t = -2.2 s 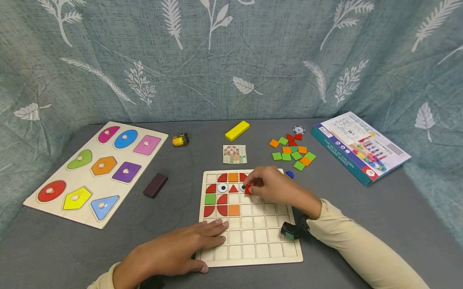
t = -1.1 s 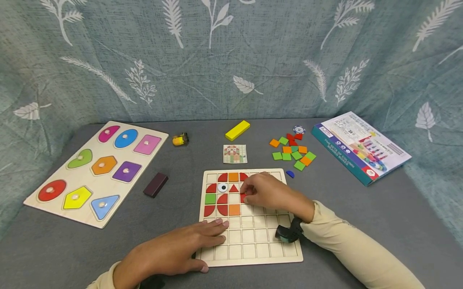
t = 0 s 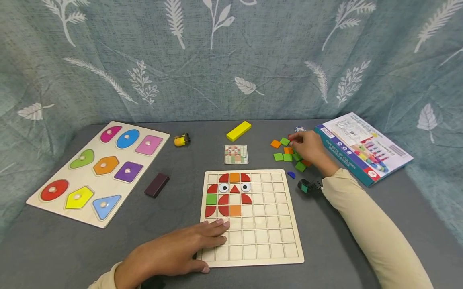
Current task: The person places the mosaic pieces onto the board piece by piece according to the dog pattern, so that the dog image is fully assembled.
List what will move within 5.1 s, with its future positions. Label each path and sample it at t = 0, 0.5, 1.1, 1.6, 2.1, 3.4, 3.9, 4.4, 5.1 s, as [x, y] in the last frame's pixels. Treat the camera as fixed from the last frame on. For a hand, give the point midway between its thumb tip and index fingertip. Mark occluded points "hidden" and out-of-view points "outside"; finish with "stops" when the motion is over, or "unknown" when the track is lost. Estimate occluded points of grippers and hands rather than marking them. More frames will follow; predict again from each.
red quarter-circle tile: [293, 142] [293, 141] [292, 138] [287, 144] [272, 162] [246, 210] stops
right hand: [279, 142] [281, 142] [283, 141] [273, 144] [262, 160] [236, 204] [235, 208] [243, 194] [259, 162]

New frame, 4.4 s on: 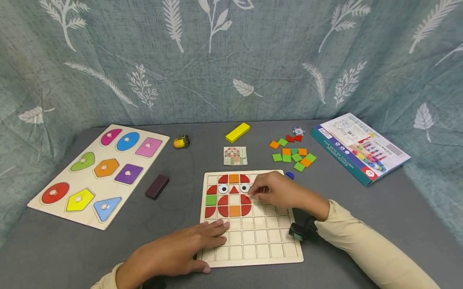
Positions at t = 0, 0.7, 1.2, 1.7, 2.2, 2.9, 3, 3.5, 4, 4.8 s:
green square tile: [277, 157] [277, 157] [276, 157] [276, 159] [259, 171] [245, 207] [243, 210] [235, 222] stops
right hand: [242, 195] [258, 163] [266, 155] [265, 157] [250, 168] [235, 201] [234, 204] [225, 214] [224, 216] [258, 170]

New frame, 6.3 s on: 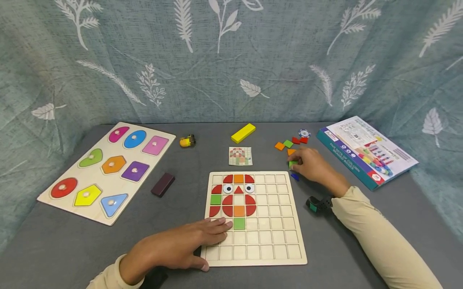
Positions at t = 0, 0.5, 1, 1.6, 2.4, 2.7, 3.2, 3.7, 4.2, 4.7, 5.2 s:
green square tile: [292, 165] [279, 171] [255, 196] [241, 229] [239, 237] stops
right hand: [278, 163] [269, 168] [247, 192] [232, 221] [229, 230] [234, 218] [263, 186] [293, 164] [289, 165] [287, 166] [285, 169]

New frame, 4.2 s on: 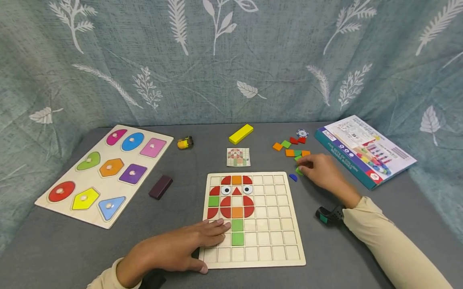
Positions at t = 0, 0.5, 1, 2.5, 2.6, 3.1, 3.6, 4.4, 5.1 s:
green square tile: [300, 170] [298, 169] [295, 173] [236, 245] [236, 248] [238, 253] stops
right hand: [287, 165] [286, 167] [283, 170] [226, 236] [226, 240] [227, 244] [246, 206] [299, 165] [297, 161]

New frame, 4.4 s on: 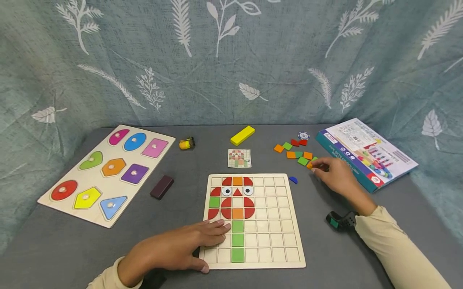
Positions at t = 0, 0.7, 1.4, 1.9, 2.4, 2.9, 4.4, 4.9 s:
orange square tile: [310, 165] [310, 165] [303, 169] [281, 182] [262, 199] [251, 219] [250, 226] [250, 226]
right hand: [300, 167] [298, 163] [292, 167] [271, 178] [252, 194] [240, 213] [259, 180] [277, 159]

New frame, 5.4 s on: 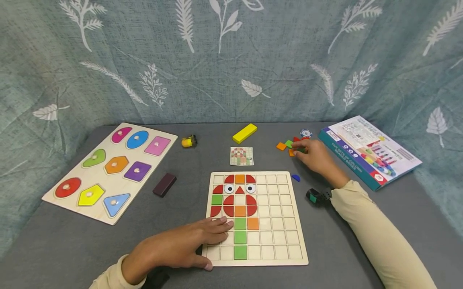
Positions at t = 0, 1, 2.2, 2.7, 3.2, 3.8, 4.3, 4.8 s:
orange square tile: [292, 153] [293, 156] [268, 191] [256, 219] [252, 233] stops
right hand: [282, 149] [278, 155] [258, 186] [245, 213] [240, 227] [239, 229] [245, 206] [262, 172]

